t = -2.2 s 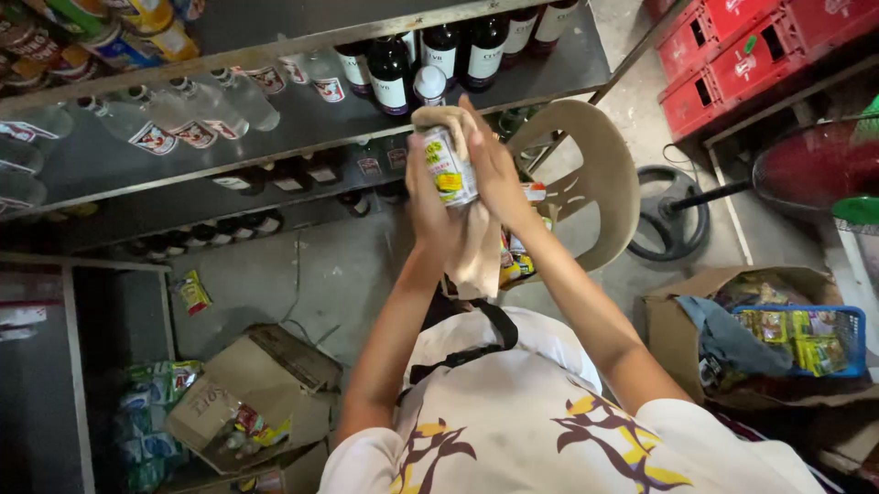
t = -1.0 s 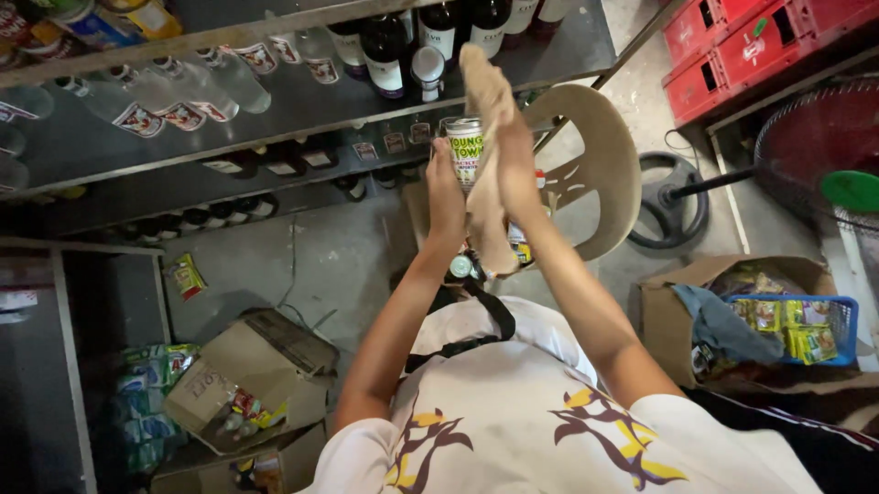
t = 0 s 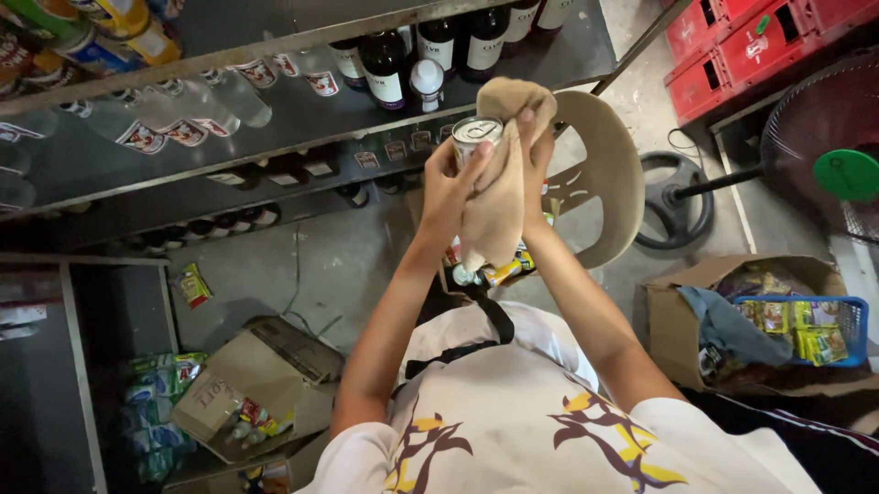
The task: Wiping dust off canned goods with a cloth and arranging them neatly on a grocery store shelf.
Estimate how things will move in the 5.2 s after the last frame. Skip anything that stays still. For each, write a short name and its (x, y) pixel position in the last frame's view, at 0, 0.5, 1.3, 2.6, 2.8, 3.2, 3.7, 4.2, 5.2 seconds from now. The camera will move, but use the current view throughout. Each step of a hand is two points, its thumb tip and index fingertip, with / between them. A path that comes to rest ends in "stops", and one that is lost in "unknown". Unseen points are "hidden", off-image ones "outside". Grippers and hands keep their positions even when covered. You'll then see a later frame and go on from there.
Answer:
beige cloth: (500, 172) (544, 157) (541, 104) (541, 114) (538, 118) (529, 112) (514, 111) (525, 132) (535, 97)
white and yellow-green Young's Town can: (475, 145) (508, 42) outside outside outside outside outside outside outside
left hand: (486, 147)/(486, 139) (509, 34)/(504, 10) outside outside outside outside outside (549, 13)/outside outside
right hand: (525, 114)/(511, 105) (531, 99)/(537, 59) (544, 18)/outside (544, 7)/outside (546, 6)/outside (509, 16)/outside (497, 17)/outside (519, 28)/outside outside

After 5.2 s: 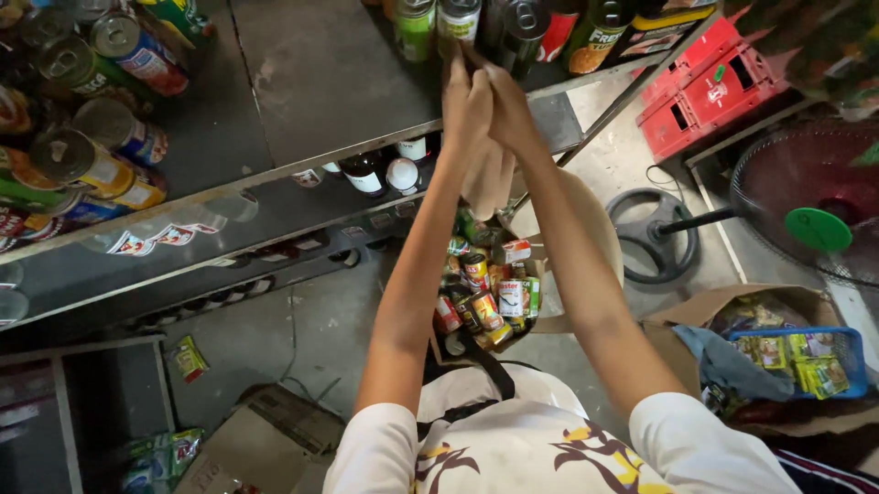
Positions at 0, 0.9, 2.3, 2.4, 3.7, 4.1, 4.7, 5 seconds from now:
beige cloth: (489, 176) (510, 299) (458, 289) (456, 286) (421, 295) (383, 273) (401, 281) (418, 258)
white can with red lettering: (511, 298) hidden (428, 274) (427, 268) (404, 275) (374, 252) (381, 236) (388, 247)
left hand: (477, 68)/(455, 36) (470, 262)/(471, 275) (447, 287)/(425, 247) (444, 284)/(423, 246) (385, 241)/(395, 236) (372, 234)/(382, 231) (352, 221)/(384, 212) (356, 223)/(382, 218)
right hand: (470, 86)/(462, 43) (489, 265)/(504, 251) (447, 266)/(443, 239) (448, 259)/(448, 233) (426, 246)/(416, 220) (395, 276)/(398, 226) (424, 293)/(391, 273) (421, 265)/(421, 237)

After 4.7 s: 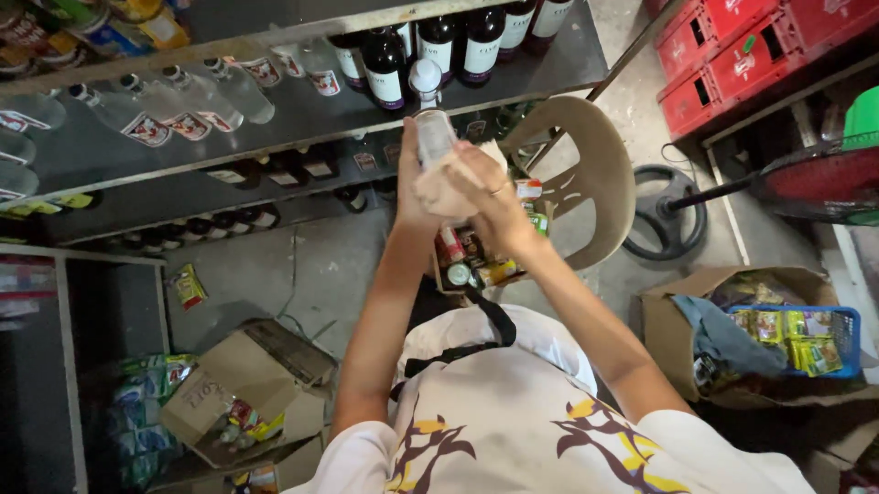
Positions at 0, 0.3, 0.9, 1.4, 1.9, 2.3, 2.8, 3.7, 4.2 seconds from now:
beige cloth: (456, 184) (479, 158) (457, 204) (476, 227) (479, 191) (492, 210) (467, 157) (463, 158) (476, 163)
white can with red lettering: (435, 143) (432, 165) (432, 169) (438, 173) (444, 168) (444, 167) (451, 171) (442, 168) (453, 163)
left hand: (407, 124)/(439, 122) (403, 138)/(428, 136) (402, 149)/(439, 151) (408, 154)/(437, 154) (411, 151)/(451, 152) (415, 144)/(437, 139) (433, 151)/(454, 138) (423, 147)/(447, 143) (435, 147)/(454, 145)
right hand: (475, 202)/(450, 170) (480, 167)/(486, 135) (462, 214)/(444, 193) (475, 214)/(460, 195) (488, 201)/(464, 177) (495, 221)/(476, 191) (465, 139)/(472, 95) (470, 162)/(480, 120) (483, 151)/(480, 130)

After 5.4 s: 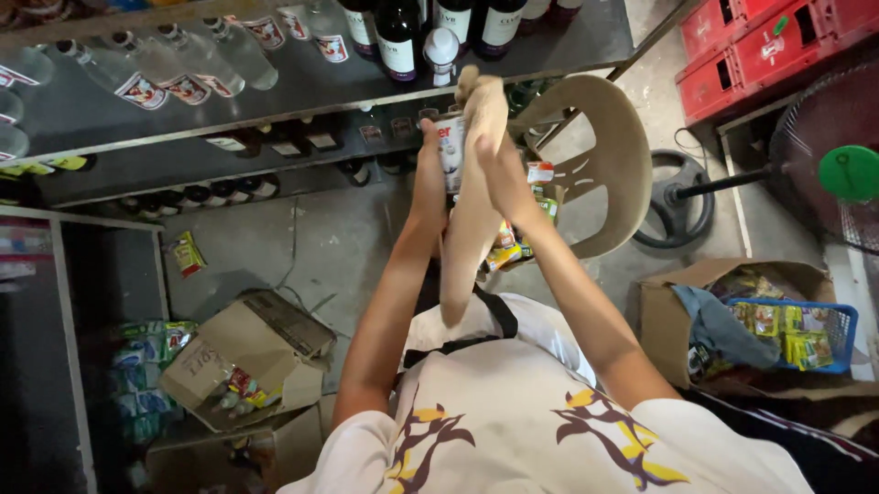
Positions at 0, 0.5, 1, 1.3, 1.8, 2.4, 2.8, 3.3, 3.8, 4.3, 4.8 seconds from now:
beige cloth: (474, 192) (485, 196) (464, 175) (466, 164) (486, 161) (488, 222) (502, 204) (486, 180) (511, 195) (525, 225) (525, 225)
white can with red lettering: (450, 151) (460, 165) (438, 134) (448, 147) (471, 168) (465, 180) (468, 165) (471, 172) (472, 166) (549, 55) outside
left hand: (425, 127)/(466, 130) (436, 124)/(476, 143) (408, 125)/(464, 124) (421, 141)/(468, 135) (496, 175)/(473, 138) (496, 181)/(473, 146) (490, 175)/(465, 144) (494, 183)/(469, 149) (496, 172)/(470, 150) (561, 76)/(536, 33) outside
right hand: (482, 144)/(481, 120) (500, 138)/(499, 108) (480, 193)/(454, 167) (490, 191)/(464, 166) (498, 162)/(489, 122) (498, 181)/(480, 164) (506, 184)/(489, 166) (500, 185)/(484, 170) (511, 168)/(506, 156) (539, 97)/(560, 53) outside

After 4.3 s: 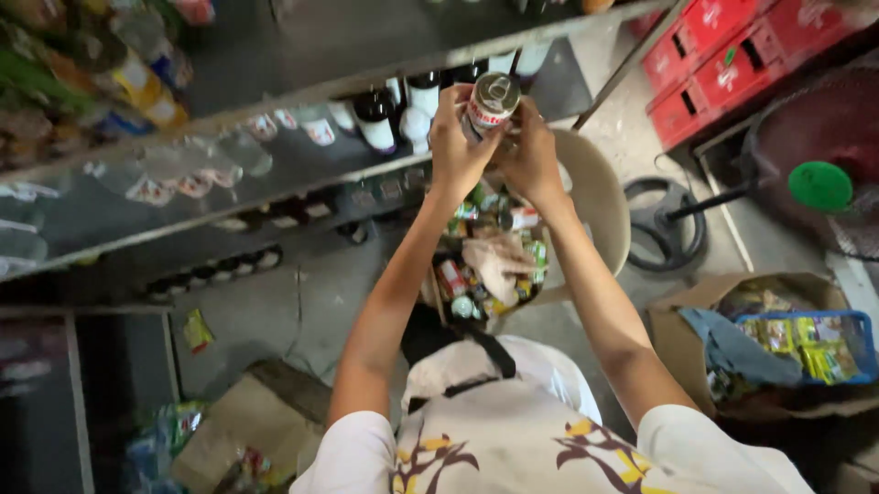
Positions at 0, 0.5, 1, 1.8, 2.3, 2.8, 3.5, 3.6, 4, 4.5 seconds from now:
beige cloth: (497, 263) (497, 263) (497, 263) (497, 263) (498, 236) (499, 242) (494, 248) (490, 255) (482, 223) (479, 237)
white can with red lettering: (490, 106) outside outside hidden hidden hidden hidden hidden hidden hidden
red and orange-yellow can: hidden hidden hidden hidden hidden (479, 255) (476, 257) (466, 253) (438, 234) (448, 227)
left hand: (504, 123)/(475, 89) outside (500, 13)/outside (472, 117)/(472, 105) (460, 242)/(459, 244) (485, 260)/(487, 252) (496, 261)/(487, 262) (488, 256)/(479, 255) (459, 245)/(440, 222) (472, 234)/(457, 204)
right hand: (489, 142)/(501, 102) (503, 5)/outside (515, 15)/outside (500, 133)/(489, 116) (489, 259)/(479, 229) (494, 267)/(506, 240) (486, 277)/(498, 245) (480, 276)/(493, 235) (493, 227)/(494, 215) (479, 214)/(477, 195)

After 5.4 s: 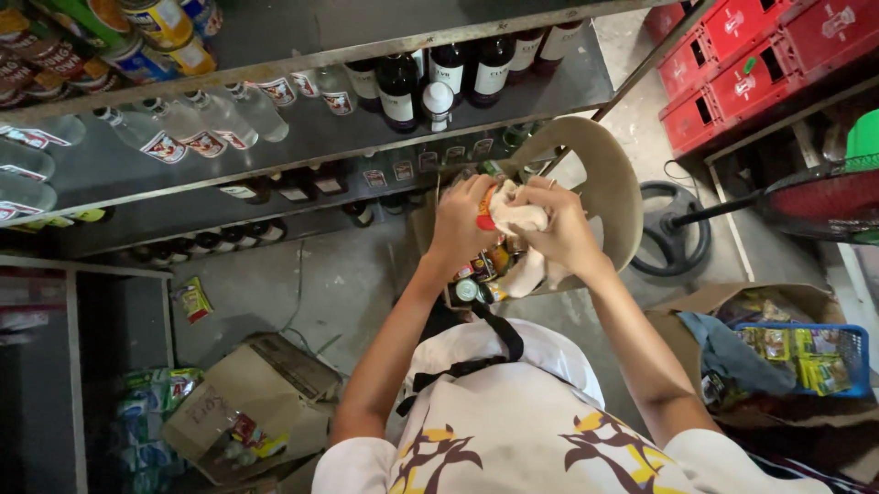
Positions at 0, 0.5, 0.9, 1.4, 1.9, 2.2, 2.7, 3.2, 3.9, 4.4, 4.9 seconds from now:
beige cloth: (519, 233) (536, 228) (545, 194) (526, 211) (548, 217) (494, 188) (490, 191) (494, 194) (455, 147) (481, 167) (474, 165)
red and orange-yellow can: (488, 210) (493, 203) (509, 213) (498, 213) (476, 195) (470, 151) (450, 159) (461, 153) (462, 192) (478, 195) (475, 211)
left hand: (501, 222)/(498, 180) (503, 223)/(498, 181) (515, 231)/(510, 187) (515, 229)/(504, 190) (507, 205)/(474, 176) (448, 145)/(483, 151) (435, 148)/(473, 149) (434, 144)/(477, 146) (443, 160)/(460, 148) (459, 168)/(464, 147) (455, 156)/(480, 149)
right hand: (512, 227)/(516, 210) (525, 224)/(536, 209) (533, 204)/(548, 186) (515, 218)/(526, 196) (532, 208)/(544, 185) (487, 201)/(487, 167) (502, 209)/(484, 178) (508, 210)/(489, 184) (461, 187)/(444, 156) (492, 185)/(476, 152) (486, 196)/(470, 158)

